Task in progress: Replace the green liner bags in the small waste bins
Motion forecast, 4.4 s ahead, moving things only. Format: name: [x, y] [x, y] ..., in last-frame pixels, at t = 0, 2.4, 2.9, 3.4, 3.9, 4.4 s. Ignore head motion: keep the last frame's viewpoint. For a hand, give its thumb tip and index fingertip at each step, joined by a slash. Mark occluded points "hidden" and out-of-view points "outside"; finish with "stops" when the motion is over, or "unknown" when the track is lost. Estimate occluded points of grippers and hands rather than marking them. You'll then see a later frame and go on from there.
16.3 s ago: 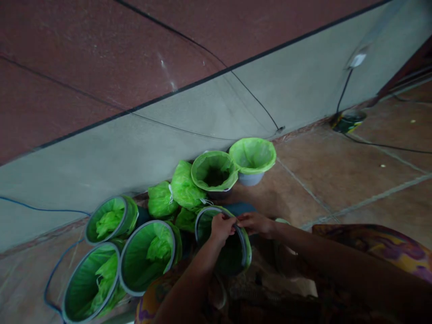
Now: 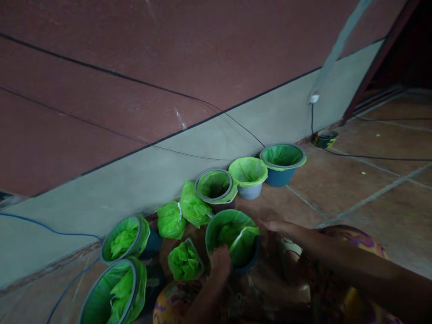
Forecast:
left hand: [229, 258]/[228, 254] [190, 241]/[193, 237] [215, 231]/[207, 229] [241, 241]/[230, 243] [220, 244]/[223, 242] [217, 237]/[223, 234]
right hand: [255, 223]/[257, 229] [243, 217]/[244, 219] [245, 234]/[252, 234] [236, 233]/[239, 227] [236, 230]/[240, 225] [236, 243]/[237, 245]

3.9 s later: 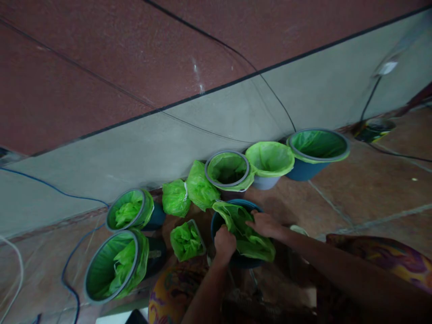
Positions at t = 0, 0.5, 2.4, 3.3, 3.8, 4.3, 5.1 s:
left hand: [227, 234]/[231, 232] [226, 227]/[232, 224] unknown
right hand: [247, 222]/[252, 217] [246, 236]/[246, 238] [262, 218]/[260, 222] [260, 219]/[263, 223] [264, 218]/[260, 220] [262, 214]/[258, 216] [233, 211]/[234, 211]

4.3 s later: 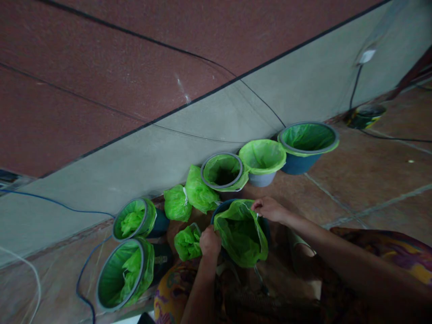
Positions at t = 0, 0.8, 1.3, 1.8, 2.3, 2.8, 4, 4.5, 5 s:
green drawstring liner bag: [241, 232] [237, 230] [239, 225] [246, 232] [237, 228] stops
left hand: [215, 232]/[217, 232] [231, 190]/[233, 180] [239, 199]/[245, 203] [258, 219]/[262, 223] [239, 202]/[242, 207] [237, 206]/[243, 206] [231, 193]/[229, 205] [243, 206]/[243, 209] [240, 199]/[240, 200]
right hand: [255, 211]/[252, 214] [225, 212]/[227, 211] [237, 179]/[240, 184] [240, 167]/[238, 169] [245, 213]/[249, 220] [236, 207]/[239, 210] [242, 198]/[247, 206] [233, 200]/[241, 210] [241, 200]/[240, 203]

